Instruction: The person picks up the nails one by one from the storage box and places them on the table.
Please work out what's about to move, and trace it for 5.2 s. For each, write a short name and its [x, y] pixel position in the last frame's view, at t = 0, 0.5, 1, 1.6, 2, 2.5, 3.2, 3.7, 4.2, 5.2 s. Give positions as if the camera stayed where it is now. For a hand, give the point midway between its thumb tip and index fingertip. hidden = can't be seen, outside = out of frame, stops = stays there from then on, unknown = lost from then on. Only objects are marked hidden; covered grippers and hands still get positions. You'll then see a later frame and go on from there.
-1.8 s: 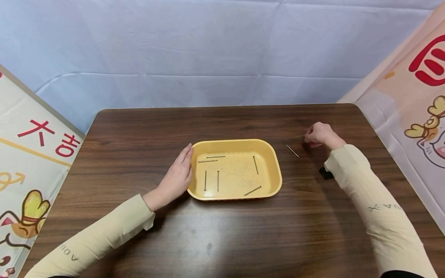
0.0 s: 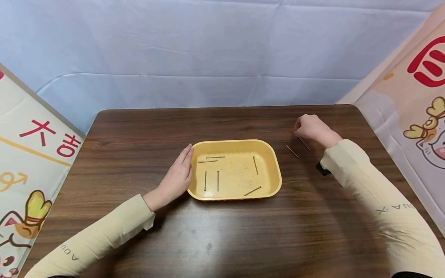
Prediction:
right hand: [302, 132] [294, 132] [286, 132] [275, 133] [264, 133] [254, 137] [238, 148] [228, 153] [224, 158] [222, 174]

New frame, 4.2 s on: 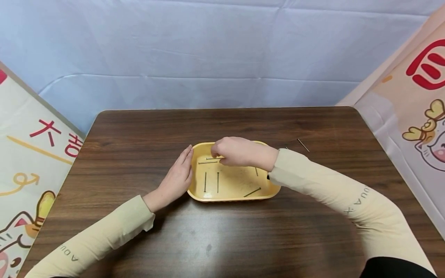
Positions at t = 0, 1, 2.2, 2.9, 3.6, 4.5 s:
right hand: [224, 160] [223, 175] [226, 177] [227, 177] [227, 175] [227, 169]

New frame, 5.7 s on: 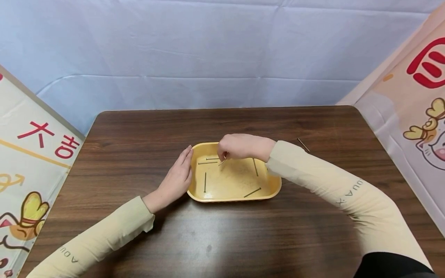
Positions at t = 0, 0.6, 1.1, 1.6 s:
thin metal nail: [224, 161] [230, 150] [237, 138] [245, 131]
right hand: [231, 159] [236, 148] [245, 136] [253, 130]

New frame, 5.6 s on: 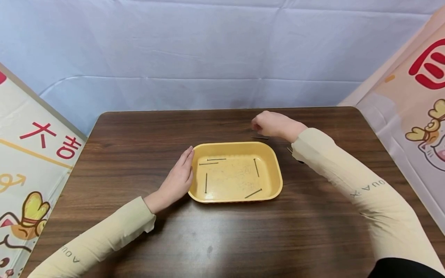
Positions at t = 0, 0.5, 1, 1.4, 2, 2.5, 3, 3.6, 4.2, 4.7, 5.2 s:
right hand: [263, 131] [255, 132] [249, 131] [243, 134] [236, 141] [229, 147] [225, 153] [222, 164] [218, 170] [216, 174] [215, 176]

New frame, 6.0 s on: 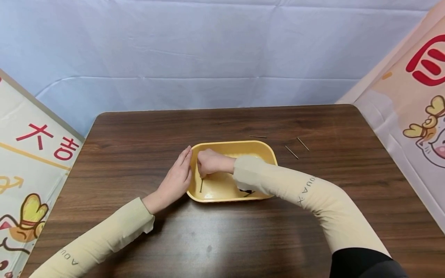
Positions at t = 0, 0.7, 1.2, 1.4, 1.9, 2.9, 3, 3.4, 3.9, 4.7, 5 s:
thin metal nail: [202, 183] [201, 184] [201, 185] [201, 185] [201, 185] [205, 180] [206, 178] [207, 172] [214, 168] [222, 165] [226, 164]
right hand: [209, 174] [206, 181] [210, 181] [211, 180] [212, 181] [214, 177] [215, 175] [216, 169] [222, 165] [232, 161] [235, 161]

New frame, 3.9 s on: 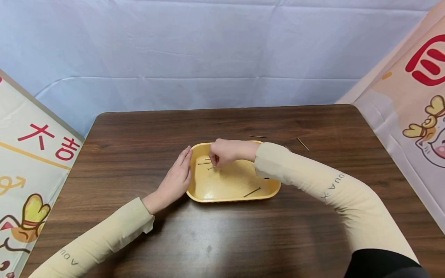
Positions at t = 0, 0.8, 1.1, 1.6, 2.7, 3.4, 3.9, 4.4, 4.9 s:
thin metal nail: [213, 168] [222, 164] [225, 163] [231, 162] [246, 160] [257, 159] [264, 159] [273, 158] [282, 158]
right hand: [222, 165] [231, 161] [234, 161] [240, 159] [256, 158] [267, 158] [275, 158] [284, 157] [293, 157]

